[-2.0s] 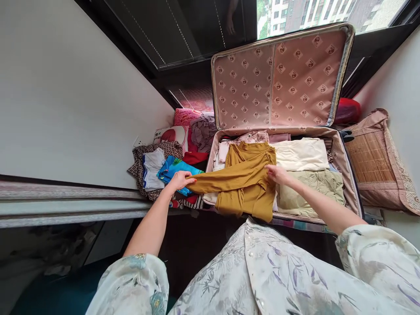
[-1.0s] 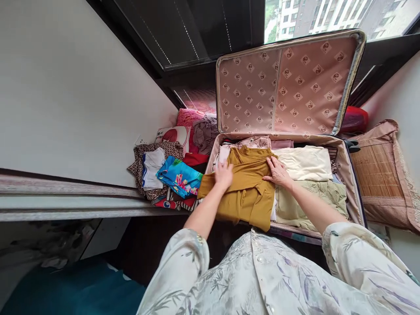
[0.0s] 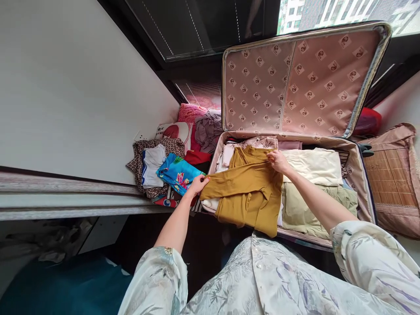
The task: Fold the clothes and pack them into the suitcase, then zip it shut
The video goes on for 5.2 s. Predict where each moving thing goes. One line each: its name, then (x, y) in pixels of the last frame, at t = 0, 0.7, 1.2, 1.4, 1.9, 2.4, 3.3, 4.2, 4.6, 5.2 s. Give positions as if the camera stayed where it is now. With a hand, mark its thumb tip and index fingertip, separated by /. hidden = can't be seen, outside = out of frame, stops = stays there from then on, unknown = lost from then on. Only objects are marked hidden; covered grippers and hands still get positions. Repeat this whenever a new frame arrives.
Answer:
mustard yellow top: (251, 188) (252, 188) (252, 189) (253, 189) (252, 186) (252, 186) (252, 192) (247, 215) (243, 230) (244, 225)
left hand: (211, 178)/(207, 181) (208, 191)/(205, 193) (215, 204)/(210, 205) (226, 220)/(225, 222) (267, 248)/(266, 249) (256, 258)/(266, 257) (232, 229)/(231, 219) (225, 253)/(231, 237) (215, 259)/(217, 231) (211, 245)/(218, 246)
right hand: (270, 158)/(265, 156) (275, 162)/(274, 160) (276, 159)/(272, 157) (277, 157)/(274, 157) (277, 157)/(274, 155) (284, 159)/(285, 156) (275, 239)/(278, 239) (253, 261)/(257, 251) (261, 290)/(274, 265) (278, 297)/(261, 280)

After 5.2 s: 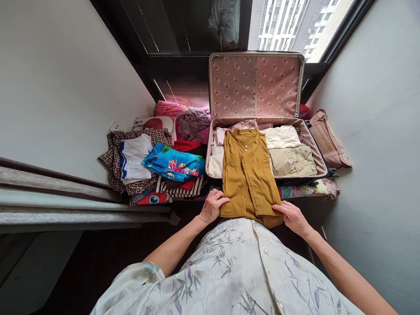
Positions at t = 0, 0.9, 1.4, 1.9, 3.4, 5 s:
mustard yellow top: (249, 175) (251, 133) (251, 137) (246, 142) (247, 138) (284, 98)
left hand: (224, 200)/(230, 200) (232, 149)/(230, 153) (230, 155)/(228, 161) unknown
right hand: (284, 214)/(270, 209) (259, 149)/(258, 148) (261, 158)/(261, 156) (260, 148)/(261, 150) (258, 146)/(258, 147) (297, 112)/(296, 113)

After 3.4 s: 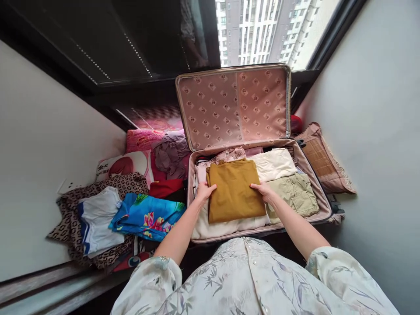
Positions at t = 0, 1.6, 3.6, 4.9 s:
mustard yellow top: (235, 190) (266, 158) (294, 200) (289, 203)
right hand: (250, 186)/(250, 185) (293, 156)/(291, 151) (314, 206)/(309, 191) (200, 219)/(196, 213)

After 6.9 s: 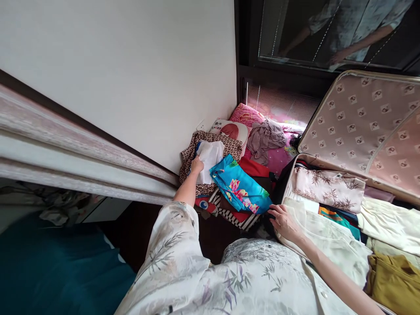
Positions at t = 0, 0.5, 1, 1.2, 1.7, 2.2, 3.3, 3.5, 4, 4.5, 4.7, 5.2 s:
white folded garment with blue trim: (209, 160) (190, 157) (289, 209) (327, 230) outside (418, 219) (380, 207) (368, 203) (316, 186) (309, 181) (305, 184) (305, 184)
left hand: (205, 157)/(201, 156) (188, 156)/(188, 148) (278, 191)/(283, 191) (321, 206)/(324, 208) (339, 215)/(330, 206) (322, 220)/(315, 212) (329, 225)/(322, 219) (311, 209)/(306, 203) (309, 213)/(304, 195) (303, 212)/(302, 195) (228, 181)/(227, 176) (208, 168)/(205, 167)
right hand: (272, 218)/(265, 213) (269, 216)/(267, 205) (316, 222)/(296, 205) (339, 237)/(328, 224) outside (412, 218)/(410, 218) unknown

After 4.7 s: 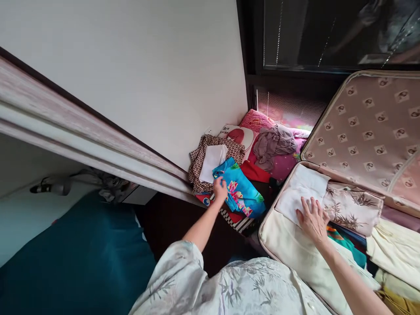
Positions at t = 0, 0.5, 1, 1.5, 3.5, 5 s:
plain white folded garment: (213, 162) (211, 161) (210, 157) (341, 229) stops
blue floral garment: (240, 188) (240, 188) (240, 188) (240, 188) (237, 186) outside
left hand: (223, 182)/(223, 177) (209, 169)/(207, 168) (206, 157)/(208, 144) (325, 235)/(317, 216) (240, 189)/(237, 189) outside
right hand: (299, 210)/(301, 198) (307, 239)/(307, 227) (302, 240)/(304, 229) (373, 265)/(365, 261) (323, 250)/(328, 237) outside

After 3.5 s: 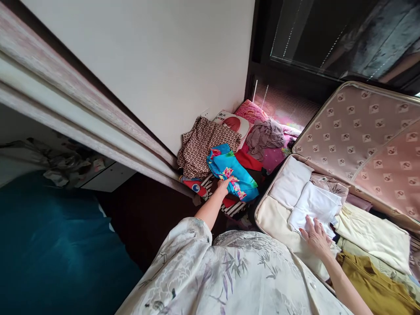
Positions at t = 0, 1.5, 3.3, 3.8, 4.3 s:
blue floral garment: (232, 172) (398, 255) (388, 253) stops
dark red and brown folded clothing: (253, 179) (253, 179) hidden (235, 182) (235, 170)
left hand: (235, 176)/(231, 176) (398, 274)/(379, 247) unknown
right hand: (302, 227)/(305, 217) (407, 297)/(414, 289) (260, 204)/(258, 189) (245, 203)/(239, 188) (246, 178)/(247, 174)

